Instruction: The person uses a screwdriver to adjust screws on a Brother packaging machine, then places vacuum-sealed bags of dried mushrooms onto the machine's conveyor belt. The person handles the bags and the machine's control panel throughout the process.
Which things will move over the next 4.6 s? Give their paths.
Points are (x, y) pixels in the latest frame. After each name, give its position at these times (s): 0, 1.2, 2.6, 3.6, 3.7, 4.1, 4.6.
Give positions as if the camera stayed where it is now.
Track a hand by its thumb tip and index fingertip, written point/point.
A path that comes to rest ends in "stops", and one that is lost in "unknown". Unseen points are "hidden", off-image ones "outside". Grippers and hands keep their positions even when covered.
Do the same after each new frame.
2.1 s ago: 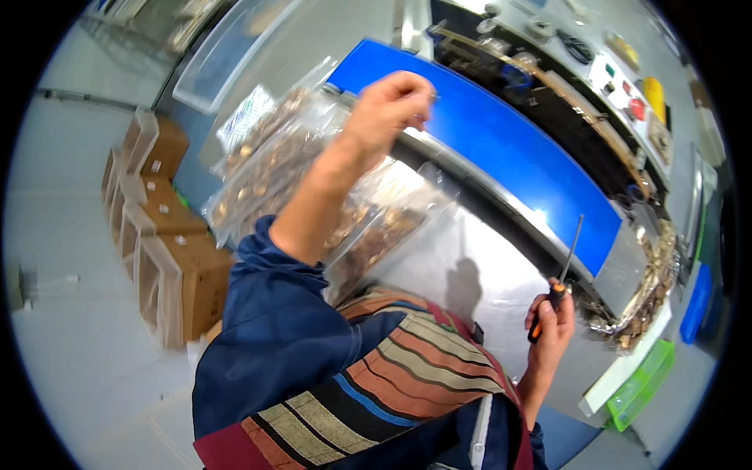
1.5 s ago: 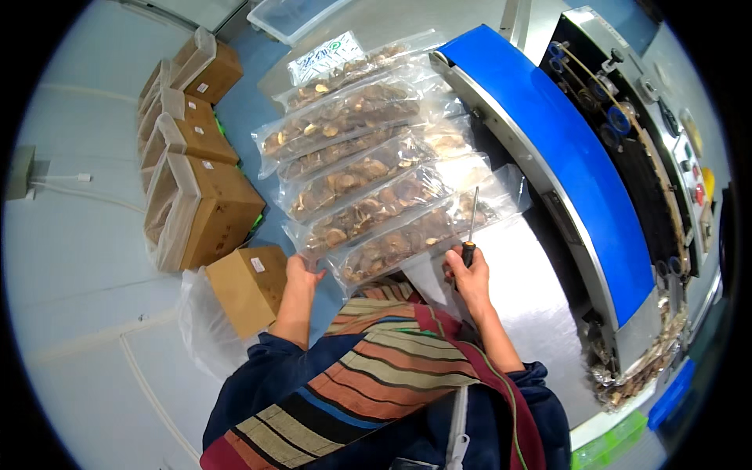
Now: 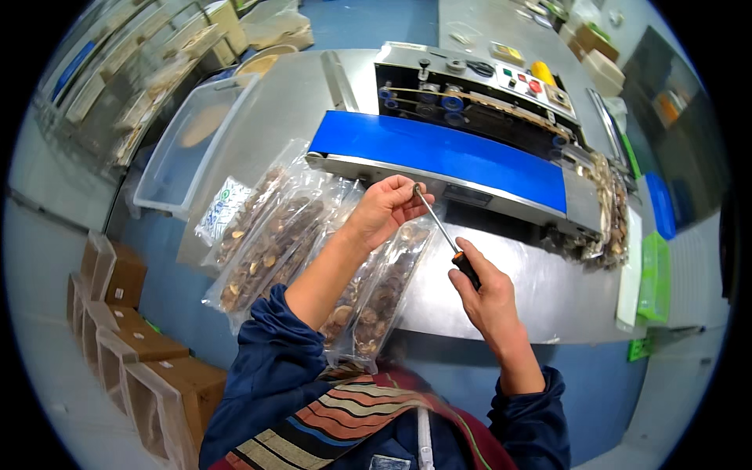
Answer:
black and orange screwdriver: (456, 251) (423, 170) (429, 137) (429, 137) (434, 135) stops
small metal screw: (417, 188) (428, 123) hidden hidden hidden hidden hidden
left hand: (414, 184)/(418, 187) (426, 120)/(430, 122) (429, 105)/(433, 105) (429, 104)/(436, 105) (435, 111)/(443, 114) (442, 118)/(446, 122) (441, 126)/(448, 133)
right hand: (456, 274)/(462, 243) (419, 173)/(418, 166) (424, 135)/(422, 133) (425, 133)/(423, 134) (437, 129)/(429, 131) (449, 136)/(435, 139) (444, 139)/(437, 146)

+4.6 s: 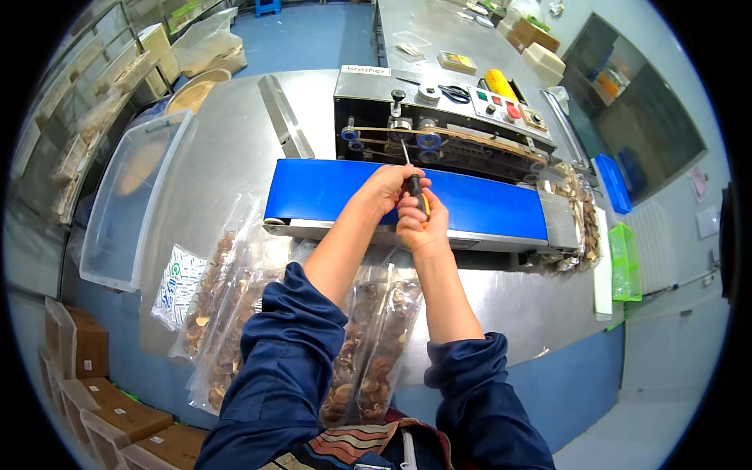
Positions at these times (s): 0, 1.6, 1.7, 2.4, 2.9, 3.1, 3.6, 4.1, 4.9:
left hand: (414, 167)/(421, 173) (418, 176)/(414, 177) (420, 175)/(418, 178) (420, 177)/(422, 181) (422, 174)/(418, 177) (421, 174)/(423, 179) (416, 177)/(415, 179) (422, 170)/(426, 173) (388, 144)/(383, 134)
right hand: (421, 183)/(412, 192) (420, 186)/(411, 196) (421, 187)/(411, 197) (431, 181)/(414, 185) (424, 182)/(422, 192) (423, 184)/(413, 185) (427, 182)/(420, 193) (424, 182)/(414, 186) (421, 179)/(432, 169)

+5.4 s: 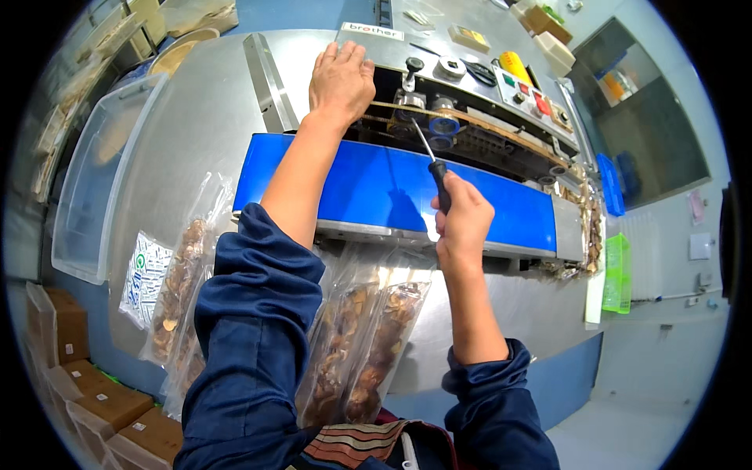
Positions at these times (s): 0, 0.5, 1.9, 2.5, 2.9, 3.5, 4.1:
black and orange screwdriver: (437, 168) (493, 254) (461, 332) (460, 330) (508, 340) (587, 252) (586, 241)
long stainless steel machine cover: (269, 85) (269, 85) (223, 97) (202, 93) (113, 108) (436, 257) (471, 188)
left hand: (368, 60)/(360, 45) (233, 92)/(235, 100) (207, 160)/(191, 165) (153, 130)/(157, 136) (23, 218)/(26, 219) (138, 229)/(158, 251) (298, 128)/(305, 143)
right hand: (451, 175)/(440, 176) (507, 277)/(487, 260) (459, 347)/(460, 343) (458, 343)/(459, 341) (486, 338)/(486, 338) (605, 228)/(582, 212) (582, 221)/(578, 218)

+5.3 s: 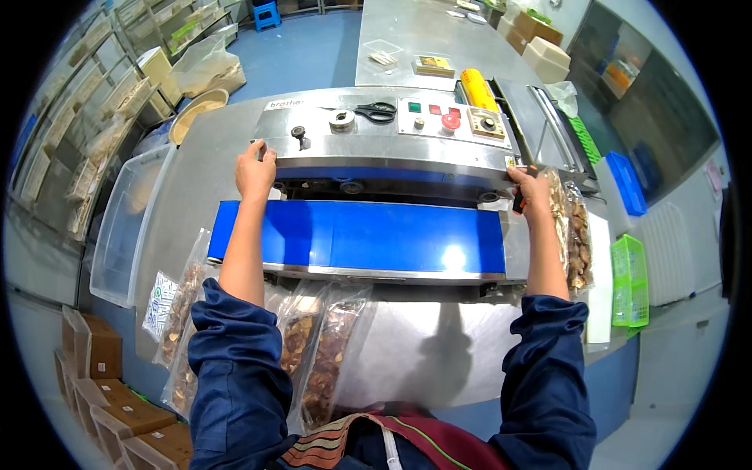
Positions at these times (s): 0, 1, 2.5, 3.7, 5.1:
black and orange screwdriver: (529, 174) (531, 182) (479, 187) (531, 269) (505, 283)
left hand: (271, 149)/(261, 143) (291, 156)/(267, 158) (343, 177)/(355, 139) (372, 108)/(372, 107) (410, 144)/(409, 153)
right hand: (510, 168)/(513, 170) (511, 172)/(514, 179) (487, 190)/(484, 156) (515, 272)/(529, 263) (496, 300)/(498, 287)

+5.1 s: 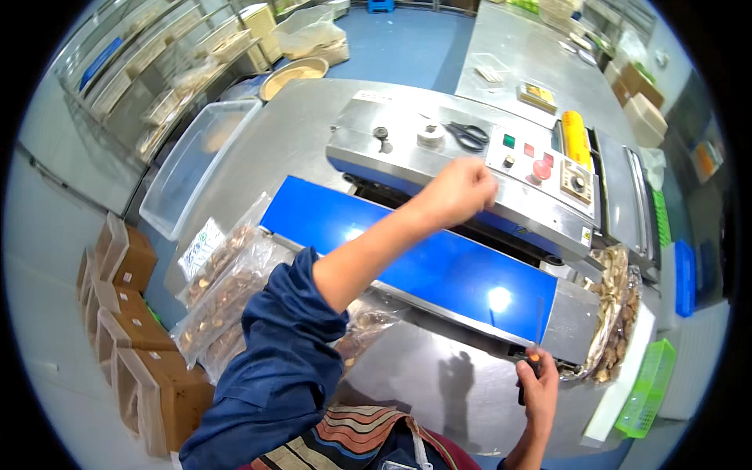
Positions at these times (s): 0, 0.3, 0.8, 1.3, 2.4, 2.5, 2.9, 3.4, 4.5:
black and orange screwdriver: (535, 352) (485, 287) (436, 254) (443, 215) (382, 134) (380, 135) (379, 131) (363, 121) (347, 110)
small metal screw: hidden (400, 202) (396, 196) hidden (382, 147) (383, 148) (382, 149) hidden hidden
left hand: (491, 181)/(488, 189) (395, 200)/(403, 203) (388, 190)/(396, 194) (388, 171)/(394, 175) (384, 175)/(384, 148) (384, 176)/(384, 149) (381, 168)/(384, 149) (384, 151)/(382, 149) (391, 147)/(382, 149)
right hand: (519, 366)/(527, 353) (483, 314)/(485, 279) (442, 279)/(437, 244) (463, 247)/(462, 202) (392, 121)/(395, 121) (387, 120)/(390, 122) (380, 108)/(388, 116) (355, 105)/(367, 102) (346, 86)/(352, 65)

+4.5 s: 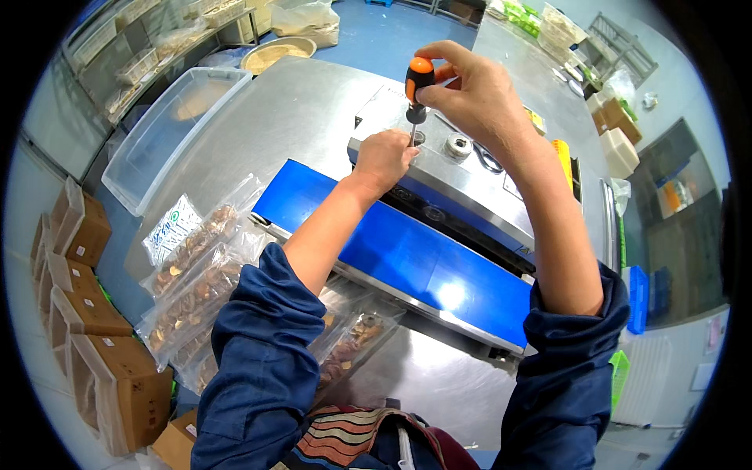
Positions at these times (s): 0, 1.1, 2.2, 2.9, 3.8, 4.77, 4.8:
black and orange screwdriver: (416, 110) (441, 117) (433, 119) (637, 196) (636, 280) (634, 289) (635, 290)
left hand: (417, 151)/(406, 151) (429, 132)/(426, 130) (427, 137)/(423, 132) (497, 151)/(495, 148) (482, 149)/(483, 149) (520, 150)/(511, 149) (530, 162)/(521, 161)
right hand: (427, 87)/(432, 67) (449, 85)/(462, 89) (429, 104)/(450, 87) (660, 202)/(660, 202) (651, 287)/(655, 285) (650, 299)/(656, 295) (651, 299)/(657, 295)

